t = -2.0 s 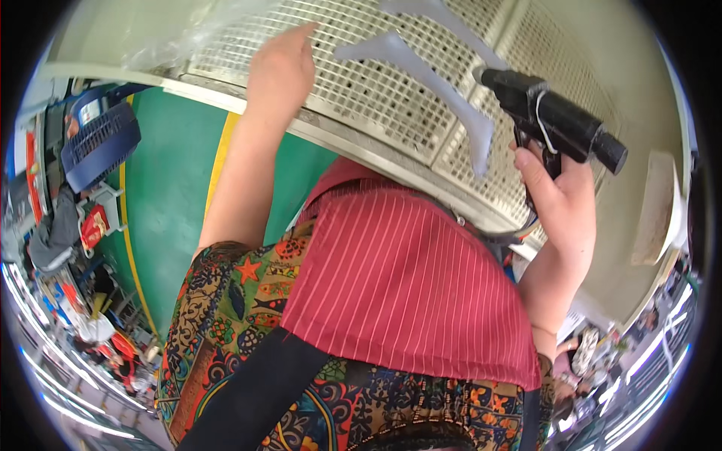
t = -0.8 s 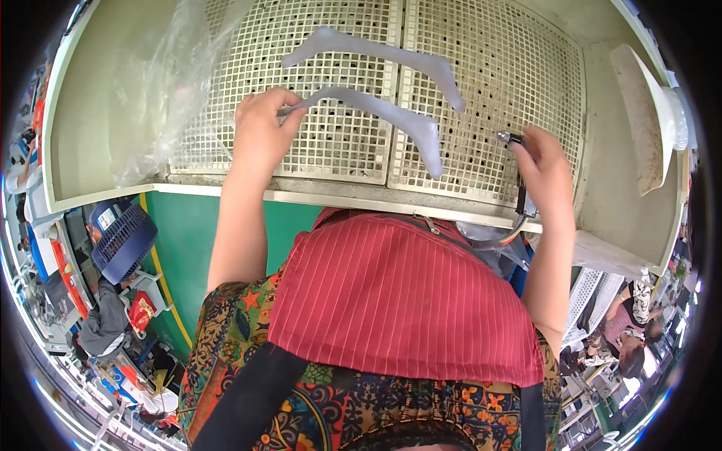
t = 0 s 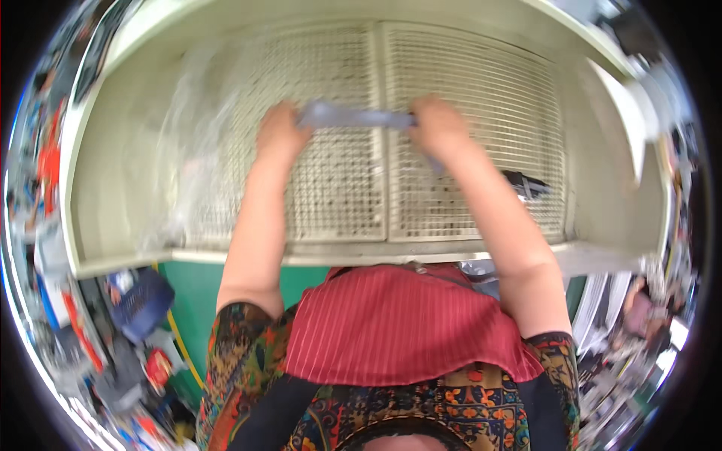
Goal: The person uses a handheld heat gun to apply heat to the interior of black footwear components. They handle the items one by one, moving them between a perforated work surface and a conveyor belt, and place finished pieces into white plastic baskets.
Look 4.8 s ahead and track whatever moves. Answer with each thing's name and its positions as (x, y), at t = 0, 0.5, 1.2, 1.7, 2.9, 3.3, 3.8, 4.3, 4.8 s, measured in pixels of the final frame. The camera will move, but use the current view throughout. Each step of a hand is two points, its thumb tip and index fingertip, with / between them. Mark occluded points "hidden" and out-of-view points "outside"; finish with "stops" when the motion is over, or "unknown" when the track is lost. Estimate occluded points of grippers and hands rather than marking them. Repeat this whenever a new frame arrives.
curved grey strip: (363, 117) (394, 144) (612, 366) (638, 323) (614, 245) (613, 245) (620, 250) stops
curved grey strip: (363, 115) (368, 136) (613, 367) (639, 324) (614, 244) (613, 245) (620, 250) stops
left hand: (307, 126)/(295, 117) (306, 136)/(301, 117) (459, 163)/(457, 149) (455, 194)/(449, 173) (453, 202)/(445, 194) (457, 203)/(449, 196) (466, 203)/(458, 194) (481, 196)/(470, 207) (667, 225)/(675, 221)
right hand: (414, 130)/(416, 114) (417, 169)/(413, 152) (609, 374)/(615, 360) (646, 332)/(648, 327) (622, 247)/(621, 245) (613, 251)/(612, 252) (620, 268)/(618, 262) (587, 310)/(579, 313) (585, 262)/(582, 259)

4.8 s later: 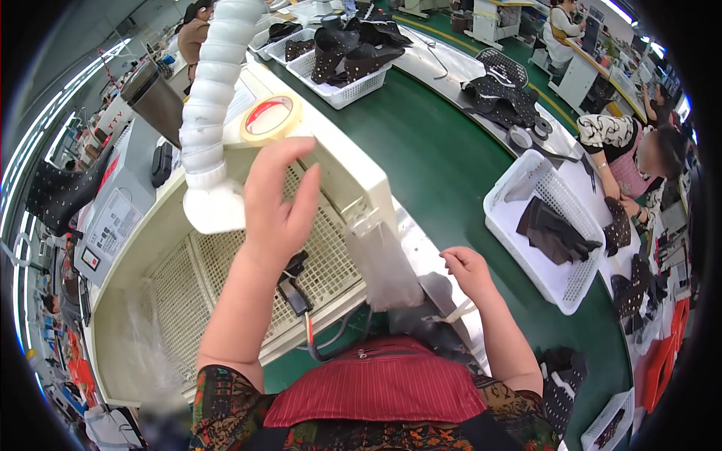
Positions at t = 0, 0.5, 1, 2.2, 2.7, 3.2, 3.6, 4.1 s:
left hand: (311, 171)/(309, 150) (387, 140)/(381, 136) (376, 141)/(379, 129) (379, 138)/(378, 128) (367, 137)/(369, 122) (356, 119)/(349, 125) (368, 114)/(351, 124) (374, 102)/(377, 106)
right hand: (445, 257)/(444, 257) (424, 192)/(420, 192) (361, 121)/(363, 109) (403, 78)/(420, 79) (410, 83)/(408, 87) (404, 133)/(396, 136) (459, 254)/(456, 255) (430, 359)/(431, 356)

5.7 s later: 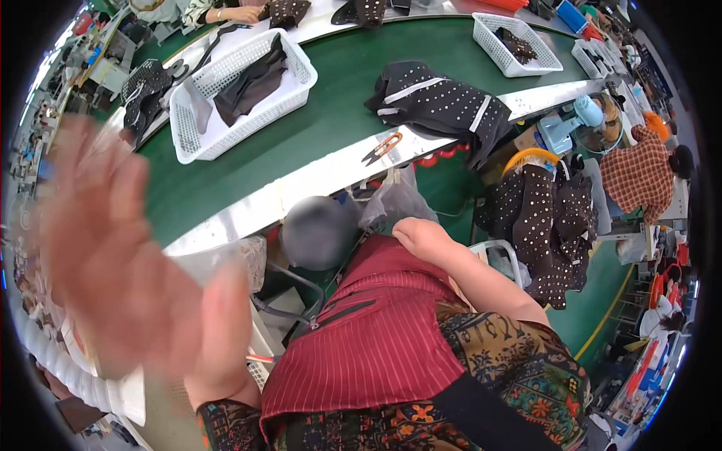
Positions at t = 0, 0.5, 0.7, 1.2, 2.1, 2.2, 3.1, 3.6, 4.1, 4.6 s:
white plastic basket: (516, 46) (516, 46) (513, 45) (490, 41) (451, 28) (451, 28) (451, 28) (451, 28) hidden hidden
dark studded shoe upper: (516, 45) (516, 45) (511, 43) (490, 44) (451, 43) (449, 43) (399, 40) (273, 281) (282, 330) outside
left hand: (215, 240)/(89, 144) (266, 256)/(260, 242) (288, 222)/(285, 211) (325, 167)/(319, 155) (342, 163)/(337, 153) (338, 168)/(333, 158) (362, 92)/(287, 48) (232, 322)/(217, 307) (293, 370)/(269, 364) outside
right hand: (397, 235)/(398, 232) (487, 74)/(496, 67) (509, 69)/(519, 61) (469, 59)/(472, 55) (432, 56)/(442, 59) (442, 35)/(455, 44) outside (212, 227)/(171, 241) (226, 304)/(214, 313) (253, 442)/(249, 447)

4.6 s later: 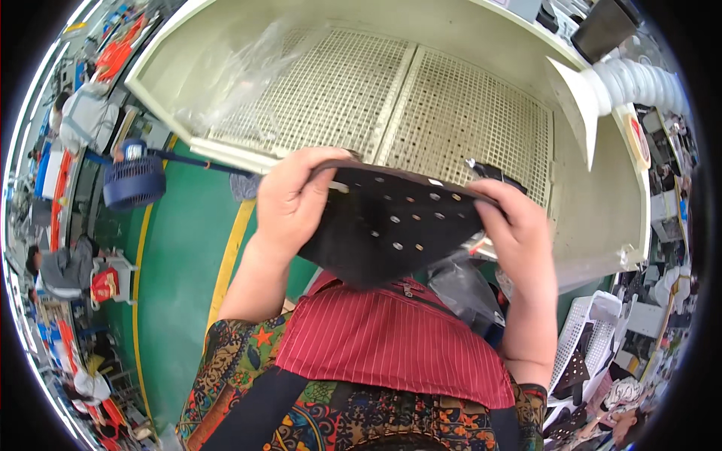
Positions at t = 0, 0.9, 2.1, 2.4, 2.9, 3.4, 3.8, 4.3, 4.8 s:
black handheld gun with hose: (496, 175) (498, 195) (496, 137) (486, 123) (486, 162) (470, 152) (472, 165) (450, 164) (402, 153)
dark studded shoe upper: (389, 223) (397, 125) (393, 124) (394, 123) (396, 127) (392, 124) (393, 124) (377, 119) (366, 118)
left hand: (331, 166)/(342, 154) (413, 94)/(403, 98) (400, 86)/(398, 94) (406, 88)/(401, 89) (394, 105)/(397, 95) (386, 99)/(380, 106) (385, 100)/(380, 105) (339, 107)/(341, 113) (326, 115)/(329, 118)
right hand: (482, 207)/(475, 185) (495, 210)/(498, 218) (478, 154)/(488, 146) (469, 141)/(479, 135) (472, 182)/(478, 171) (458, 175)/(465, 167) (464, 185)/(469, 172) (441, 189)/(439, 171) (403, 174)/(408, 157)

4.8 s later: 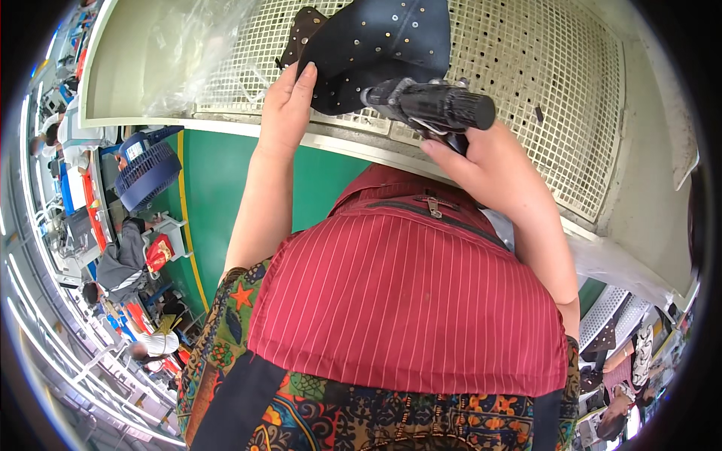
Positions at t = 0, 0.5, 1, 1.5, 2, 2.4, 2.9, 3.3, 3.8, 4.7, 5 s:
black handheld gun with hose: (429, 106) (433, 117) (497, 119) (522, 130) (559, 130) (573, 136) (573, 136) (573, 136) (573, 136) (557, 120) (571, 110)
dark studded shoe upper: (372, 51) (384, 49) (385, 48) (394, 47) (375, 32) (440, 86) (435, 32) (449, 55) (463, 68) stops
left hand: (312, 63)/(321, 59) (333, 66)/(338, 58) (342, 51)/(350, 43) (352, 44)/(357, 38) outside (448, 2)/outside (369, 74)/(404, 79) outside (488, 4)/(488, 1) (495, 8)/(487, 9) (501, 13)/(493, 12)
right hand: (431, 145)/(437, 112) (436, 153)/(444, 127) (481, 157)/(486, 126) (510, 165)/(513, 141) (555, 155)/(561, 160) (480, 0)/outside outside (510, 78)/(505, 67) (568, 182)/(583, 181) (545, 145)/(562, 124) (554, 150)/(574, 130)

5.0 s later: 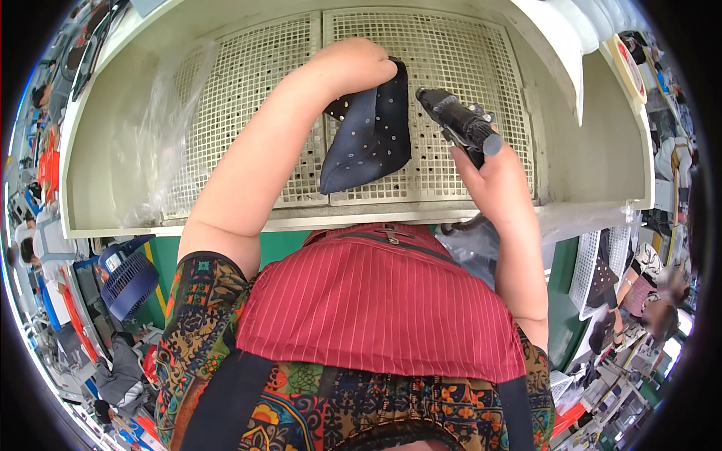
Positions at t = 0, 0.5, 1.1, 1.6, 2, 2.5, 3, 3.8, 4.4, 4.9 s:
black handheld gun with hose: (459, 122) (471, 150) (466, 173) (475, 177) (477, 207) (489, 157) (492, 151) (502, 166) stops
dark studded shoe upper: (368, 131) (369, 138) (369, 138) (370, 138) (368, 141) (361, 137) (404, 105) (554, 366) (572, 427) (565, 381)
left hand: (384, 68)/(380, 68) (381, 80)/(376, 79) (355, 100)/(348, 102) (351, 122)/(346, 114) (340, 128)/(335, 120) (316, 109)/(325, 107) (343, 50)/(360, 40) (573, 268)/(562, 272) (506, 220)/(504, 209) (511, 238)/(511, 235)
right hand: (457, 160)/(469, 136) (472, 182)/(483, 164) (469, 200)/(473, 179) (477, 206)/(480, 186) (483, 232)/(484, 205) (484, 193)/(484, 173) (484, 176)/(487, 166) (562, 396)/(569, 384) (567, 439)/(565, 439) (573, 371)/(569, 370)

